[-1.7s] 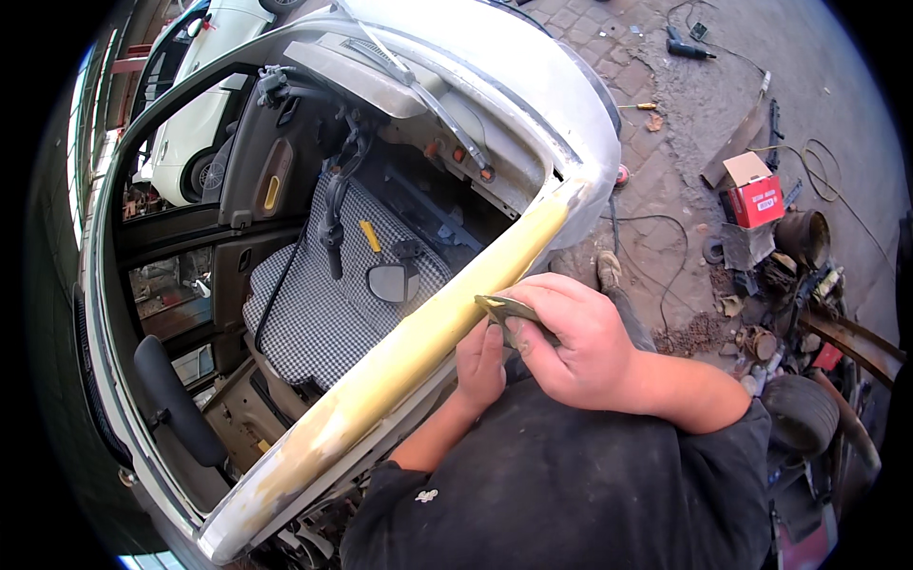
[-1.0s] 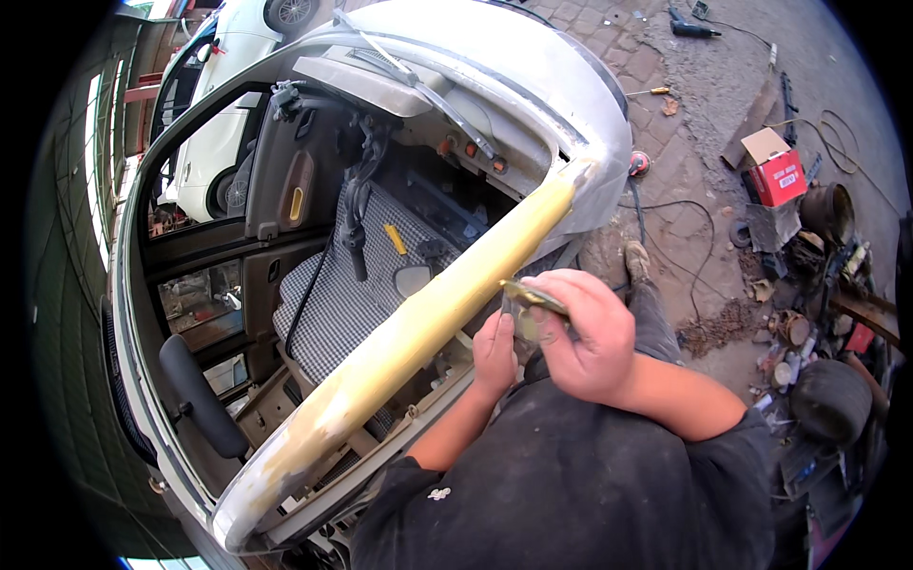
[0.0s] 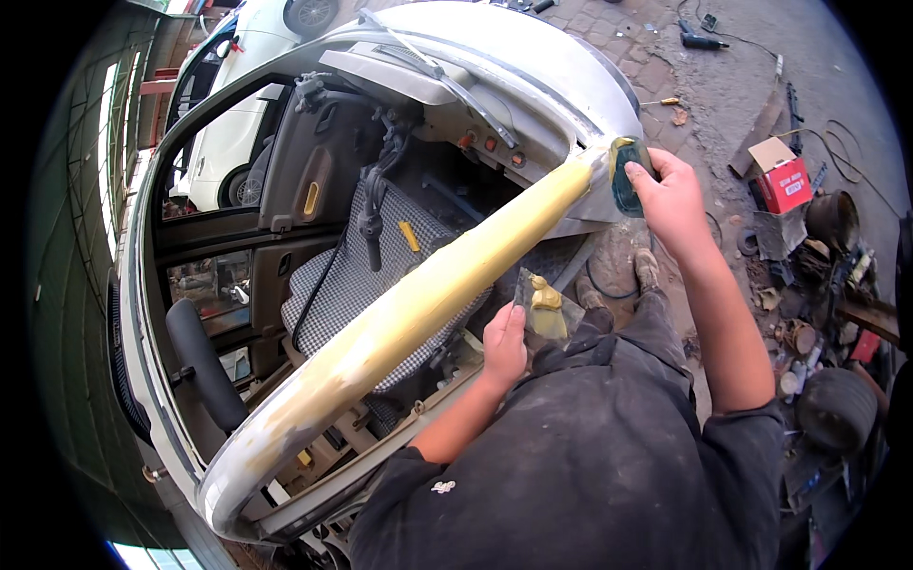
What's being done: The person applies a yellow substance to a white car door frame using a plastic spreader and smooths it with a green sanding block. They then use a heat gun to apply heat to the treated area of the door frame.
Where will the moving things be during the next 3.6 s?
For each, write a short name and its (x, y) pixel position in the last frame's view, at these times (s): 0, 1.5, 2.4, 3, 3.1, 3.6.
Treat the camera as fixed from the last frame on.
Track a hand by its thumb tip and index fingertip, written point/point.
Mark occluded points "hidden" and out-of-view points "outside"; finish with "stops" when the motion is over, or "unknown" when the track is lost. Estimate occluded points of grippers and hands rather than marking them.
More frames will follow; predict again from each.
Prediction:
green plastic spreader: (629, 177) (342, 296) (590, 150) (420, 249) (390, 279) (613, 131)
metal putty scraper plate: (546, 306) (539, 319) (535, 322) (549, 319) (549, 320) (533, 329)
left hand: (519, 307)/(536, 303) (509, 310)/(527, 301) (502, 319)/(515, 313) (506, 322)/(513, 312) (506, 322)/(513, 311) (491, 330)/(508, 332)
right hand: (628, 164)/(622, 164) (361, 291)/(391, 277) (570, 135)/(577, 133) (381, 254)/(412, 244) (352, 271)/(385, 256) (609, 114)/(615, 115)

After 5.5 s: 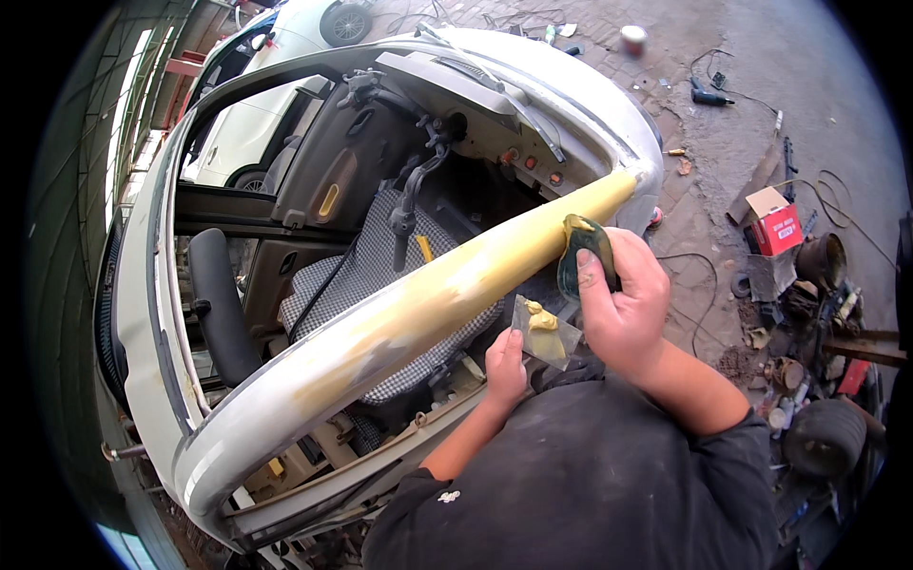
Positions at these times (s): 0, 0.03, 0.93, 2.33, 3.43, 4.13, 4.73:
green plastic spreader: (582, 254) (576, 260) (643, 201) (678, 216) (591, 201) (702, 211) (451, 318)
metal putty scraper plate: (544, 332) (543, 331) (556, 324) (586, 335) (575, 340) (560, 337) hidden
left hand: (514, 331)/(531, 328) (516, 330)/(533, 327) (526, 322)/(541, 322) (559, 342)/(569, 337) (540, 342)/(545, 334) (528, 337)/(543, 331) (553, 330)/(565, 323)
right hand: (591, 256)/(586, 232) (583, 264)/(578, 239) (648, 192)/(643, 188) (685, 210)/(671, 201) (601, 203)/(588, 193) (705, 192)/(697, 184) (501, 325)/(467, 282)

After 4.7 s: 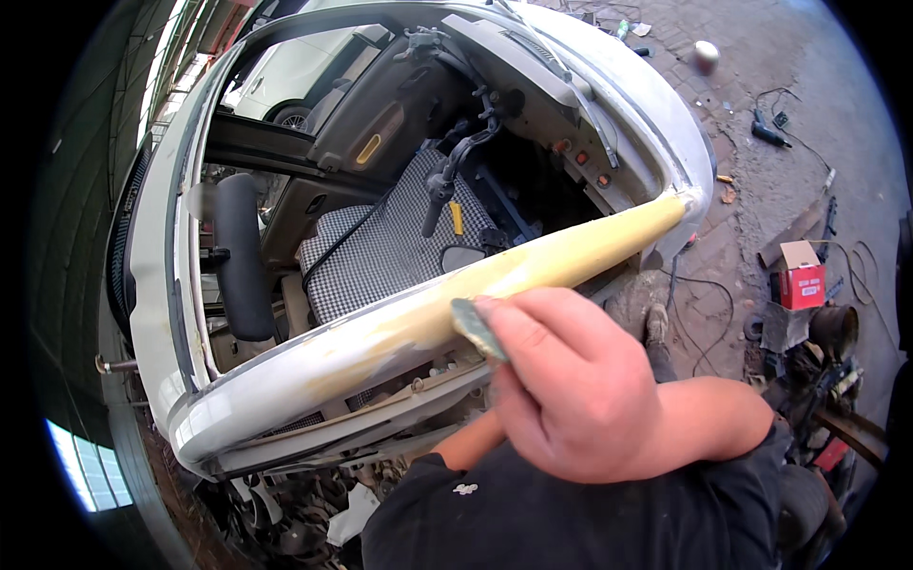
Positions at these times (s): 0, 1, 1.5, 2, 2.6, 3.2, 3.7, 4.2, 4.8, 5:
green plastic spreader: (478, 329) (701, 277) (651, 362) (761, 389) (791, 420) (813, 431) (795, 423) (796, 422) (813, 389) (835, 311)
metal putty scraper plate: hidden (604, 350) (659, 454) (742, 454) (788, 476) (795, 508) (801, 504) (805, 498) (826, 264) (840, 172)
left hand: (567, 333)/(579, 329) (563, 329)/(591, 326) (630, 409)/(655, 413) (717, 428)/(735, 425) (784, 451)/(793, 450) (806, 480)/(801, 484) (813, 470)/(806, 478) (818, 462)/(811, 476) (814, 236)/(823, 242) (821, 155)/(831, 162)
right hand: (524, 344)/(502, 299) (702, 293)/(708, 264) (648, 414)/(665, 380) (720, 468)/(766, 421) (810, 450)/(824, 443) (846, 456)/(835, 455) (830, 448)/(834, 444) (829, 434)/(831, 430) (822, 386)/(828, 380) (839, 309)/(844, 304)

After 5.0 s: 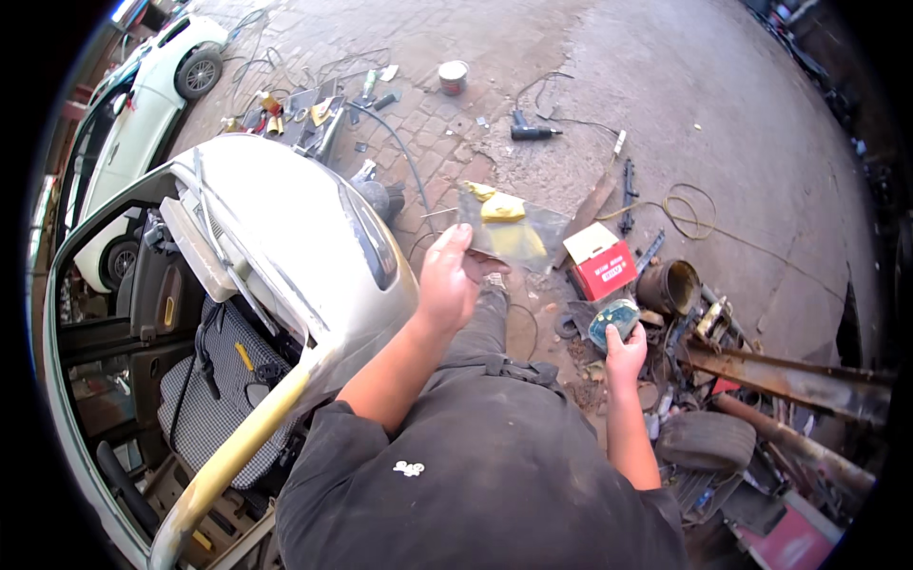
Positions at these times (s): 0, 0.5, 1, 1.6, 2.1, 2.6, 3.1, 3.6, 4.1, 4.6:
green plastic spreader: (613, 322) (563, 147) (518, 52) (351, 98) (301, 131) (301, 131) (301, 131) hidden hidden hidden
metal putty scraper plate: (511, 228) (469, 35) (351, 45) (303, 70) (332, 78) (347, 87) (271, 90) (230, 53) (231, 40) (234, 38)
shiny metal scraper plate: hidden hidden (316, 135) (316, 135) (316, 135) (318, 143) (256, 70) (232, 33) (227, 32) (234, 44)
left hand: (465, 228)/(494, 222) (428, 40)/(455, 41) (325, 59)/(337, 56) (290, 84)/(296, 81) (323, 90)/(330, 89) (342, 100)/(346, 101) (276, 90)/(279, 90) (235, 50)/(238, 50) (250, 25)/(251, 29) (257, 28)/(261, 33)
right hand: (610, 328)/(620, 316) (642, 272)/(646, 274) (513, 49)/(523, 49) (337, 86)/(341, 85) (348, 120)/(350, 120) (337, 144)/(331, 136) (272, 69)/(267, 78) (242, 36)/(238, 44) (236, 36)/(234, 41) (239, 40)/(234, 49)

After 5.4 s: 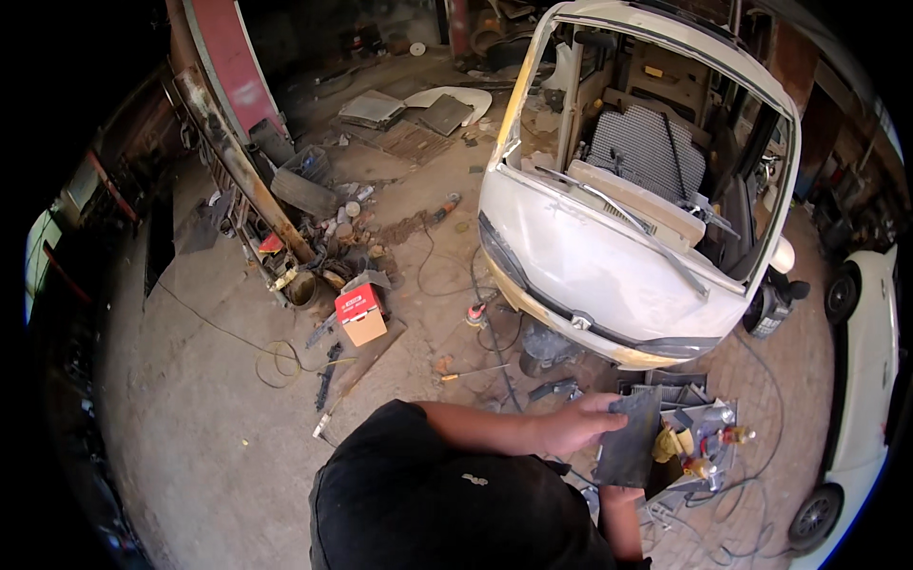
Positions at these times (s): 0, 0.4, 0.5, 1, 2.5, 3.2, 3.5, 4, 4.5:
metal putty scraper plate: (629, 436) (611, 403) (595, 385) (581, 372) (566, 306) (651, 354) (669, 395) (635, 432) (642, 418)
shiny metal scraper plate: (665, 467) (664, 405) (663, 391) (657, 361) (599, 329) (703, 384) (698, 418) (649, 443) (649, 430)
left hand: (626, 418)/(642, 414) (600, 377)/(623, 375) (583, 362)/(605, 363) (579, 343)/(602, 351) (549, 316)/(563, 311) (640, 337)/(649, 343) (662, 389)/(668, 393) (631, 436)/(632, 437) (637, 423)/(636, 422)
right hand: (634, 465)/(631, 427) (634, 415)/(624, 395) (639, 400)/(634, 388) (619, 382)/(612, 357) (590, 336)/(596, 326) (690, 402)/(699, 389) (684, 429)/(688, 421) (636, 451)/(638, 452) (574, 516)/(569, 516)

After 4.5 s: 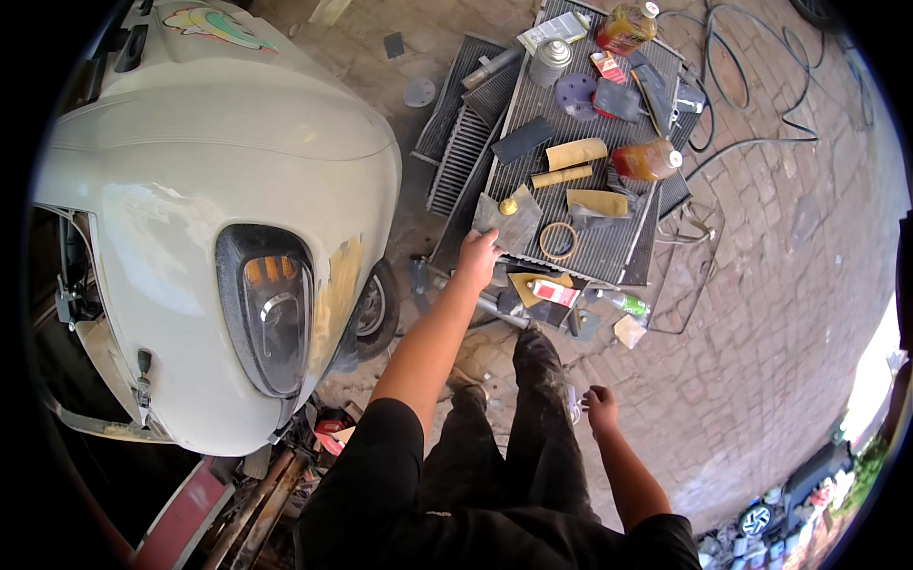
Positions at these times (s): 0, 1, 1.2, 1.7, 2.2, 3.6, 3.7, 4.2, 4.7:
smartphone: hidden (488, 452) (488, 452) (488, 452) (488, 452) (432, 458) (418, 443) hidden hidden
dark heat gun: hidden (464, 434) (464, 434) (464, 434) (464, 434) (464, 434) (464, 434) (467, 424) (424, 488)
left hand: (494, 235)/(493, 230) (497, 449)/(500, 449) (513, 453)/(519, 452) (498, 472)/(505, 468) (480, 449)/(497, 448) (438, 453)/(437, 444) (440, 445)/(437, 438) (487, 417)/(489, 423) (438, 496)/(446, 495)
right hand: (588, 392)/(587, 388) (587, 375)/(589, 371) (554, 384)/(561, 376) (446, 445)/(448, 437) (438, 453)/(438, 447) (438, 436)/(430, 422) (421, 423)/(414, 410) (406, 412)/(392, 392) (388, 425)/(380, 404)

